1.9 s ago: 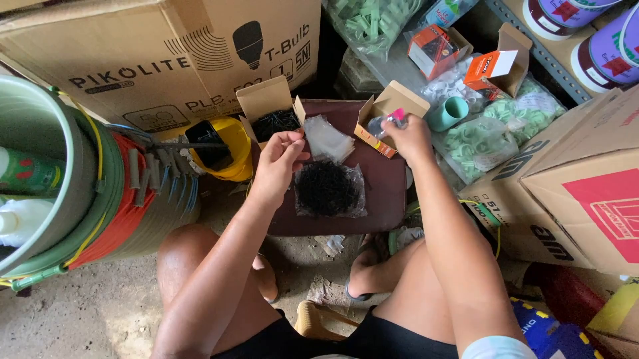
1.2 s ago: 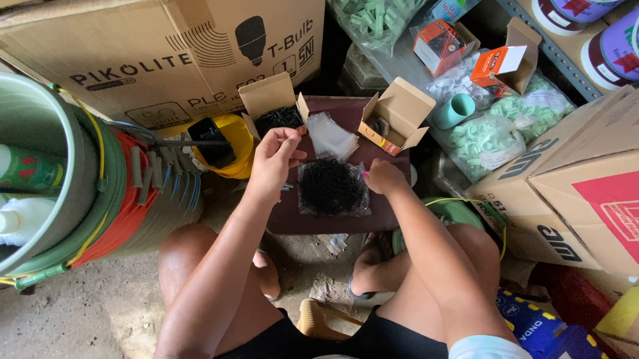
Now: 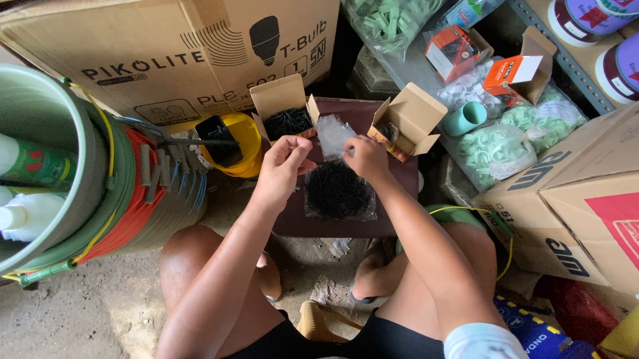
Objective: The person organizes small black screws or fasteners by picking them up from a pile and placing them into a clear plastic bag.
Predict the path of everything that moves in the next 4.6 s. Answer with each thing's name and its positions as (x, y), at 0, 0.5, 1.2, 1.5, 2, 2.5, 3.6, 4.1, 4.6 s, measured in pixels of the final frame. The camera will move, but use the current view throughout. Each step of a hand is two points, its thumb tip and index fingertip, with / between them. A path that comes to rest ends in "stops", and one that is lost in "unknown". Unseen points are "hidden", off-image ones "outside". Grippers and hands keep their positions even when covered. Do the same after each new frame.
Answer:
small clear plastic bag: (336, 139) (343, 147) (316, 154) (319, 147) (322, 172) (317, 167) (339, 184) (337, 183) (332, 180)
left hand: (307, 144)/(310, 147) (328, 147)/(327, 154) (313, 136)/(317, 136) (318, 142)/(319, 140) (323, 154)/(325, 157) (317, 155)/(319, 158) (334, 178)/(331, 179) (333, 177)/(331, 180) (333, 167)/(333, 169)
right hand: (346, 152)/(347, 152) (347, 140)/(347, 134) (316, 186)/(319, 177) (343, 192)/(351, 184) (349, 183)/(351, 177) (349, 146)/(347, 143) (348, 156)/(346, 155) (344, 163)/(340, 158) (342, 163)/(344, 163)

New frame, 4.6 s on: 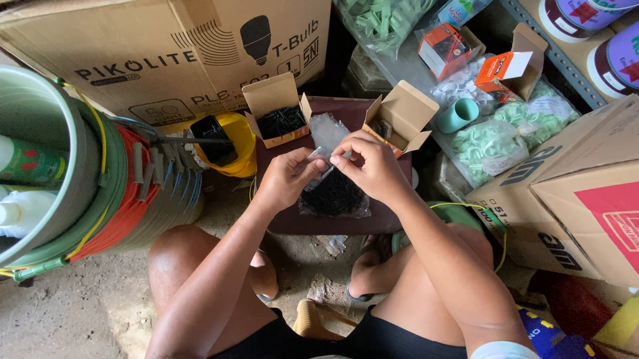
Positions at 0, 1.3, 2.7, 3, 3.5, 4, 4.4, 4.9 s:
small clear plastic bag: (318, 170) (322, 166) (308, 150) (308, 150) (316, 156) (321, 162) (317, 167) (316, 165)
small black screw: hidden hidden hidden (336, 141) (339, 144) (333, 154) hidden hidden
left hand: (325, 162)/(326, 164) (311, 149)/(327, 164) (296, 141)/(306, 154) (298, 140)/(309, 154) (304, 144)/(316, 156) (314, 151)/(323, 164) (315, 152)/(324, 168) (312, 149)/(321, 163)
right hand: (334, 157)/(335, 157) (327, 178)/(323, 172) (341, 178)/(348, 176) (337, 142)/(338, 145) (351, 146)/(338, 142) (338, 156)/(338, 152) (326, 166)/(324, 159) (330, 160)/(326, 167)

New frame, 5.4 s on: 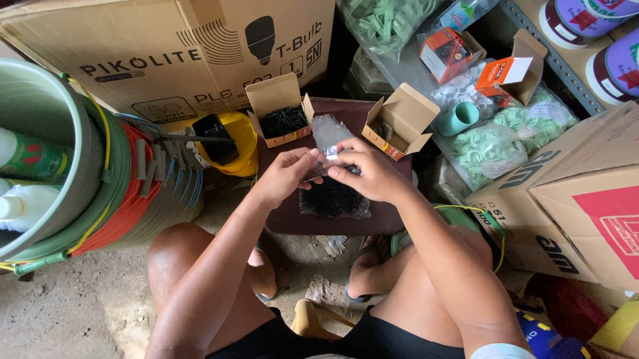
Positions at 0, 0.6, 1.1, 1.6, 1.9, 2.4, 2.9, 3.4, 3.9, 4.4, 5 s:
small clear plastic bag: (323, 165) (316, 153) (317, 153) (320, 160) (318, 165) (320, 160) (319, 163) (308, 162) (306, 153) (307, 152) (318, 162)
small black screw: hidden hidden hidden hidden hidden hidden hidden hidden hidden (334, 134) (326, 156)
left hand: (318, 149)/(327, 163) (306, 144)/(315, 153) (304, 142)/(315, 151) (312, 145)/(320, 157) (314, 148)/(322, 162) (313, 147)/(319, 160) (314, 145)/(322, 158) (308, 144)/(316, 153) (302, 144)/(306, 150) (300, 142)/(307, 148) (311, 151)/(318, 158)
right hand: (330, 171)/(329, 168) (350, 191)/(354, 185) (338, 154)/(343, 152) (343, 154)/(329, 148) (337, 163)/(331, 158) (342, 164)/(329, 160) (333, 173)/(331, 167) (348, 142)/(342, 141) (341, 186)/(347, 190) (342, 134)/(336, 130) (334, 154)/(327, 152)

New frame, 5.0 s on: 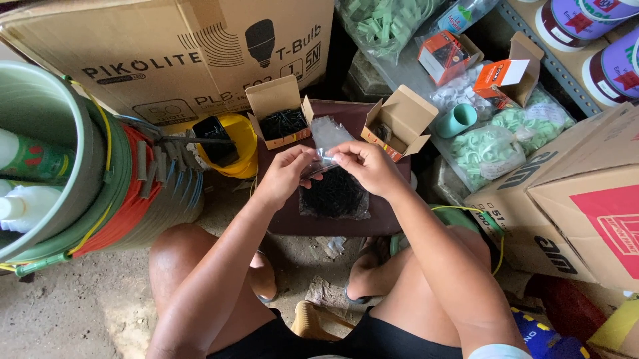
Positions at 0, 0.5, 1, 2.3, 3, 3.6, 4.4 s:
small clear plastic bag: (319, 163) (317, 163) (314, 161) (316, 152) (315, 150) (321, 154) (319, 159)
left hand: (312, 152)/(319, 159) (311, 149)/(320, 159) (306, 144)/(316, 152) (300, 141)/(309, 149) (297, 139)/(307, 147) (305, 144)/(314, 153) (308, 145)/(317, 155)
right hand: (335, 155)/(328, 153) (329, 156)/(324, 155) (330, 166)/(326, 157) (351, 174)/(350, 179) (347, 169)/(344, 166) (346, 155)/(344, 149) (333, 156)/(328, 154)

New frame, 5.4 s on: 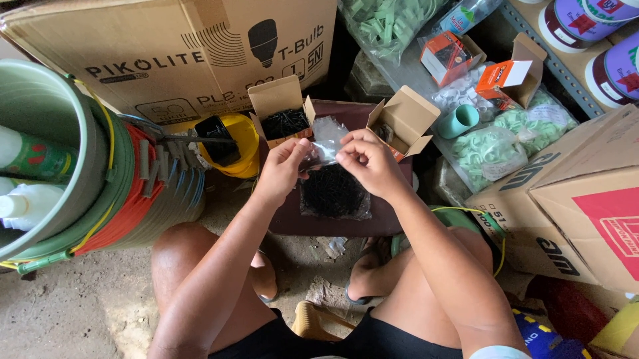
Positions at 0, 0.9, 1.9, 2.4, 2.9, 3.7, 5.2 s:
small black screw: hidden hidden (336, 146) (331, 159) hidden hidden hidden
right hand: (339, 159)/(340, 159) (346, 185)/(342, 177) (347, 152)/(348, 144) (340, 161)/(339, 155) (332, 157)/(328, 154) (329, 166)/(331, 163) (340, 138)/(345, 138)

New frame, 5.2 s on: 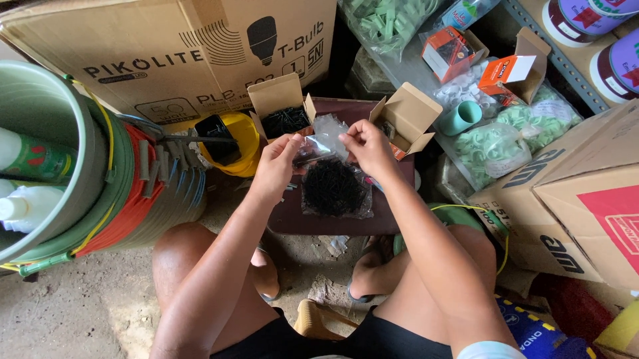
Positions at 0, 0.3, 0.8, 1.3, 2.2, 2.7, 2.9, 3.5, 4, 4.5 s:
small black screw: (340, 137) (341, 137) (334, 151) hidden hidden hidden hidden hidden hidden hidden
left hand: (298, 136)/(307, 146) (298, 135)/(307, 145) (310, 143)/(317, 154) (312, 144)/(319, 154) (306, 139)/(314, 148) (309, 141)/(317, 152) (310, 142)/(316, 154) (305, 138)/(313, 149) (301, 137)/(307, 145) (302, 137)/(308, 145)
right hand: (341, 137)/(347, 137) (351, 143)/(345, 134) (342, 157)/(334, 152) (335, 161)/(336, 155) (338, 163)/(336, 150) (333, 164)/(332, 153) (335, 169)/(335, 161) (339, 151)/(336, 142) (332, 190)/(334, 188) (326, 182)/(332, 183)

